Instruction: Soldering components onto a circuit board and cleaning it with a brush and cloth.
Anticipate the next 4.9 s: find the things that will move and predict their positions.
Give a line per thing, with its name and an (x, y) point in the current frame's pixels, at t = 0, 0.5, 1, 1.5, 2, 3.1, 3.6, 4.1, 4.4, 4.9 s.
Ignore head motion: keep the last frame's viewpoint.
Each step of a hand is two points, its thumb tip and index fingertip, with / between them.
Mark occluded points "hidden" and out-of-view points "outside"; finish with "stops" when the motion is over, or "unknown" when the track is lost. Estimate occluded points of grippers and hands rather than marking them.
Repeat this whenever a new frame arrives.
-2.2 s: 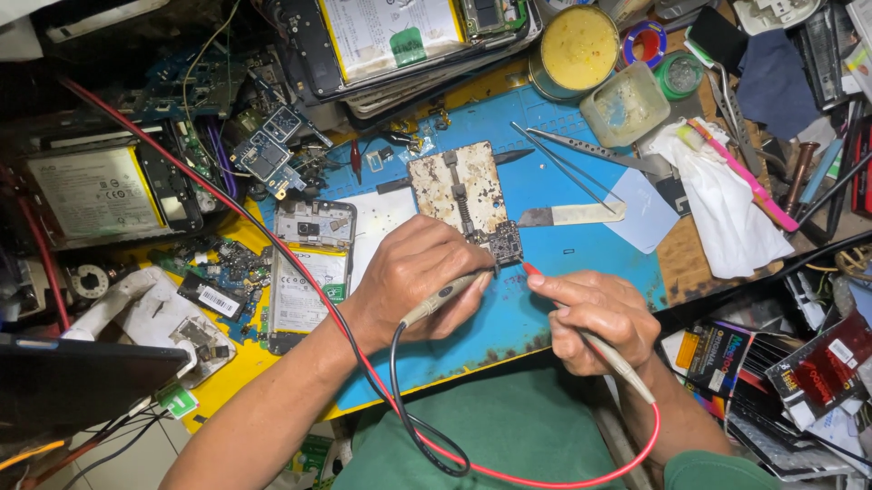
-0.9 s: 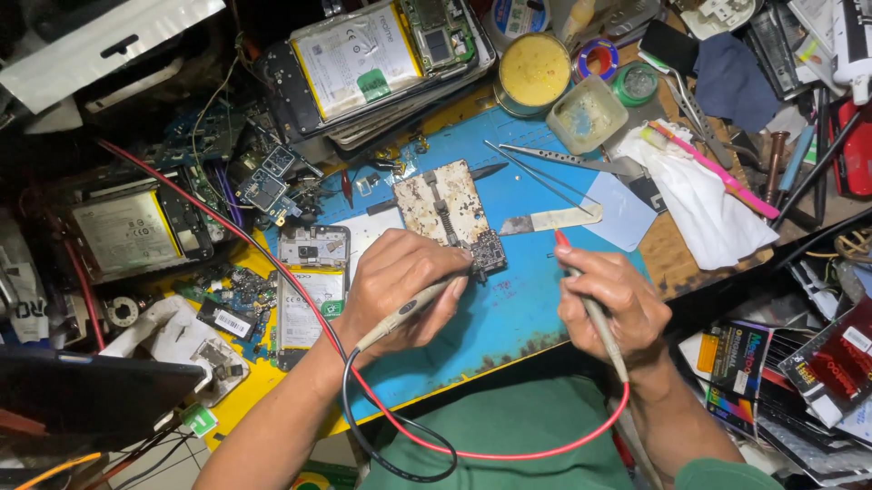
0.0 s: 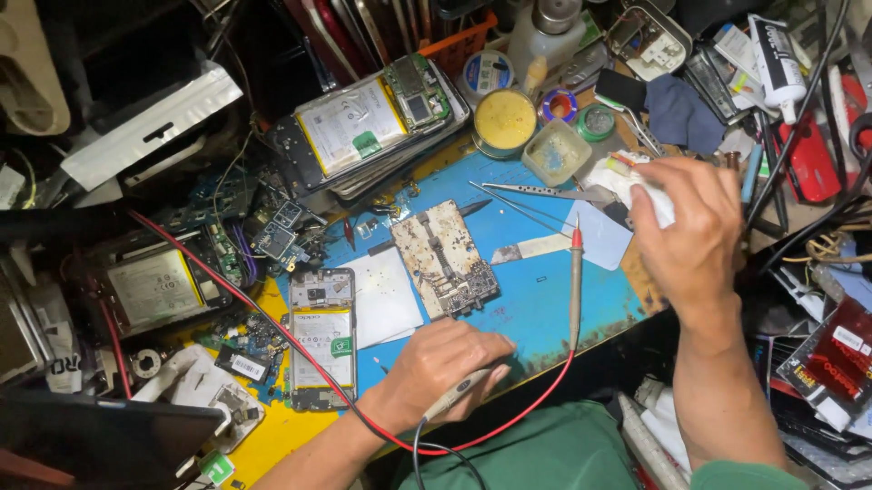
pink toothbrush: (629, 165) (719, 181) (532, 270) (511, 284) (512, 285) (504, 290) (518, 279) (509, 266) (515, 271) (499, 271)
white cloth: (638, 188) (668, 195) (667, 207) stops
right hand: (636, 183)/(641, 169) (706, 156)/(712, 151) (535, 283)/(517, 269) (522, 292)/(494, 286) (530, 293)/(502, 286) (521, 298)/(495, 293) (536, 285)/(509, 281) (527, 274)/(503, 269) (538, 280)/(512, 276) (519, 279)/(491, 275)

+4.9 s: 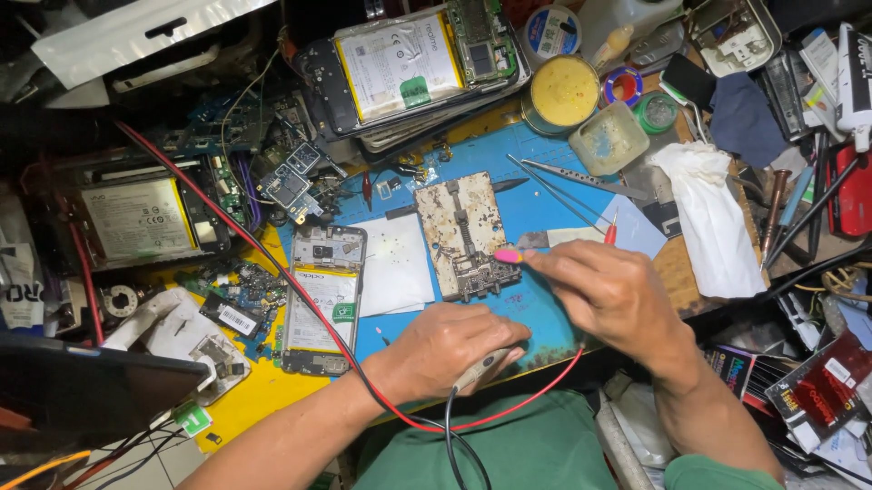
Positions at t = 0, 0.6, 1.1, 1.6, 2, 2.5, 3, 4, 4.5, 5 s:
pink toothbrush: (531, 260) (547, 264) (609, 225) (639, 216) stops
white cloth: (711, 219) (711, 219) (711, 219) (717, 173) (508, 259) (508, 270) (539, 290) (548, 267) (514, 264) (553, 270)
right hand: (550, 271)/(521, 262) (562, 275)/(543, 263) (622, 230)/(602, 219) (722, 179)/(719, 157) (520, 287)/(504, 264) (517, 275)/(513, 251) (499, 270)/(507, 246) (532, 232)/(533, 223) (512, 283)/(493, 268) (547, 266)/(538, 242)

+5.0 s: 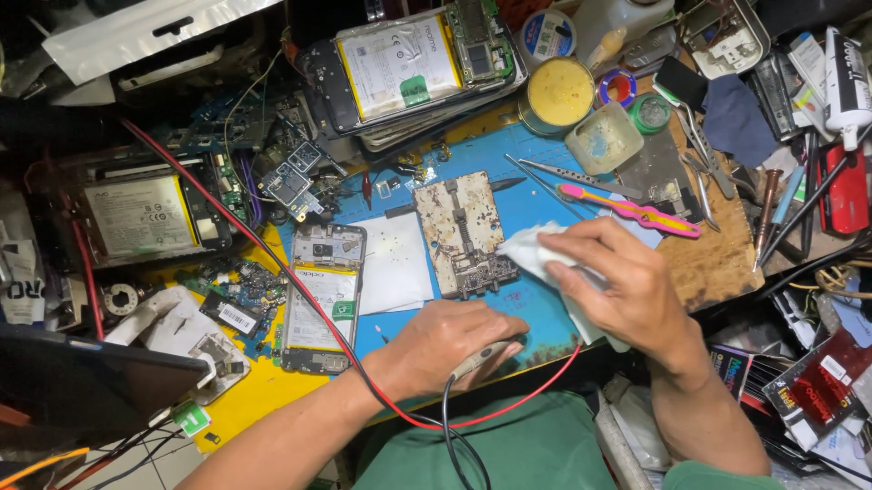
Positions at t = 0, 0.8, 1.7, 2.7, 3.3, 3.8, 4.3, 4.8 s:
pink toothbrush: (632, 211) (623, 205) (536, 275) (530, 272) (536, 274) (540, 266) (539, 266) (592, 209)
white cloth: (552, 265) (735, 214) stops
right hand: (545, 263)/(537, 239) (618, 206)/(625, 189) (555, 281)/(535, 270) (547, 277)/(530, 268) (554, 281)/(539, 270) (553, 267)/(541, 266) (547, 268)/(538, 265) (603, 216)/(593, 205)

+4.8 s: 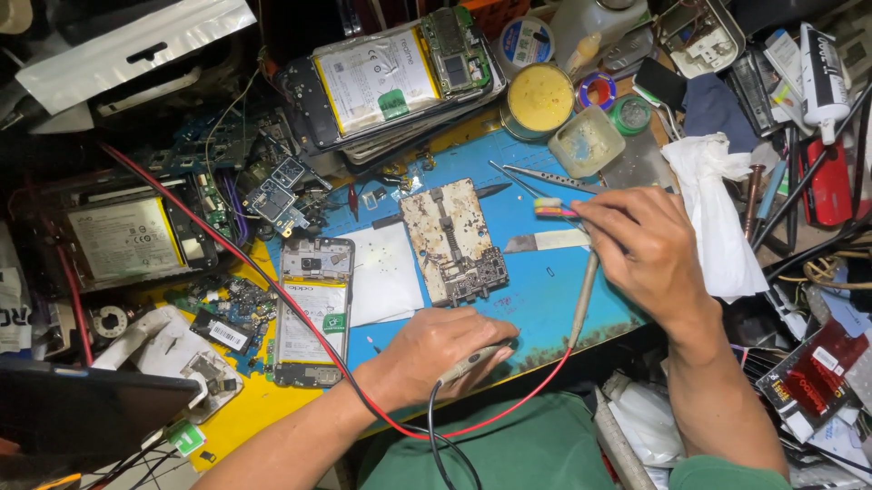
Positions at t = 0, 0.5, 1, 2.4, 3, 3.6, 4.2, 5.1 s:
pink toothbrush: (575, 212) (613, 205) (613, 205) (613, 205) (613, 205) (613, 205) (613, 205) (600, 221)
white cloth: (717, 215) (696, 215) (532, 271) (527, 254) (555, 286) (526, 263) (717, 186) (748, 251)
right hand: (588, 218)/(577, 208) (724, 192)/(727, 171) (498, 283)/(481, 264) (496, 305)/(473, 265) (572, 262)/(563, 227) (501, 293)/(478, 266) (700, 203)/(692, 176) (590, 233)/(589, 225)

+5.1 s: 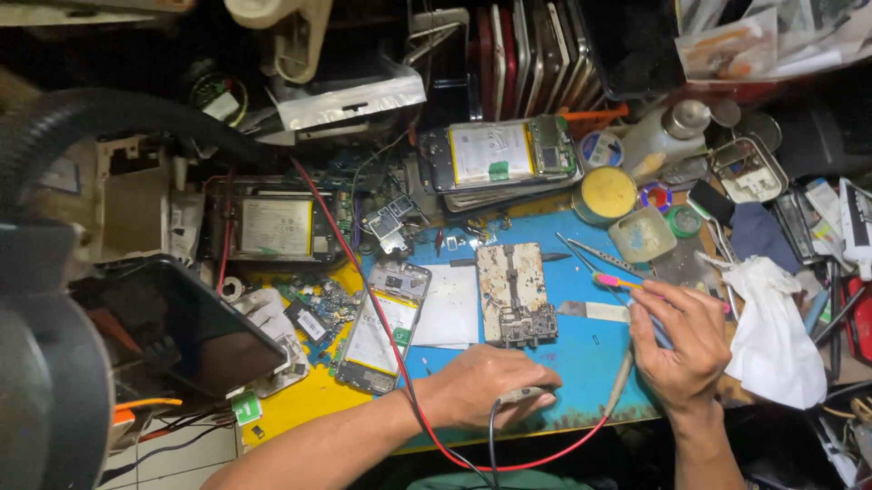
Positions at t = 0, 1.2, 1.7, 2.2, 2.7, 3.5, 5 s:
multimeter probe with black lead: (523, 393) (515, 384) (514, 383) (464, 400) (477, 369) (493, 327) (469, 333)
pink toothbrush: (643, 290) (661, 298) (661, 298) (661, 298) (658, 286) (664, 282) (598, 308)
left hand: (549, 397)/(553, 388) (544, 393)/(546, 384) (544, 394)/(547, 385) (520, 396)/(529, 378) (528, 354)/(537, 340) (532, 318)/(542, 307) (515, 319)/(524, 304)

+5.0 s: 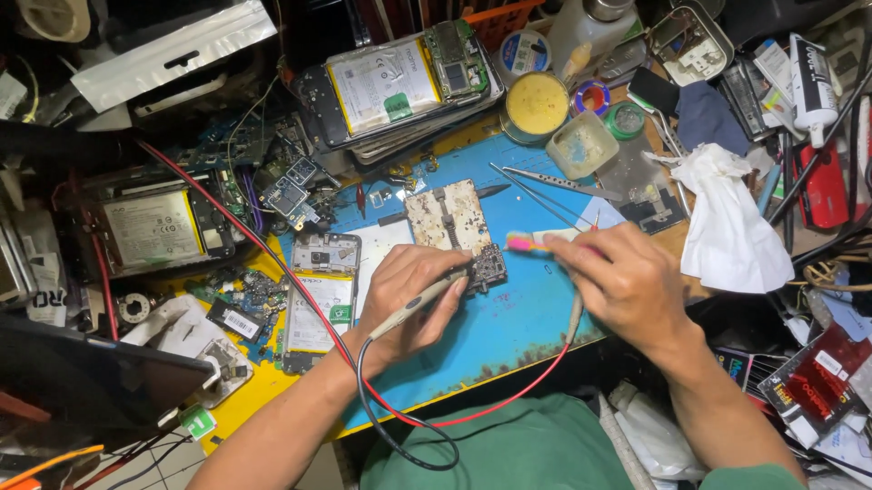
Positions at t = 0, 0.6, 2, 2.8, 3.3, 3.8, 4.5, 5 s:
multimeter probe with red lead: (579, 299) (579, 299) (579, 299) (565, 330) stops
multimeter probe with black lead: (413, 305) (422, 303) (425, 301) (433, 297) (438, 298) stops
pink toothbrush: (552, 246) (607, 206) stops
white cloth: (728, 220) (712, 209) (737, 205) stops
left hand: (462, 278)/(467, 260) (466, 281)/(471, 267) (467, 277)/(469, 266) (472, 277)/(481, 259) stops
right hand: (566, 255)/(552, 246) (715, 191)/(715, 167) (667, 266)/(634, 242) (544, 343)/(527, 306) (543, 321)/(535, 318) (541, 319)/(532, 316) (541, 317)/(532, 316) (546, 322)/(534, 320)

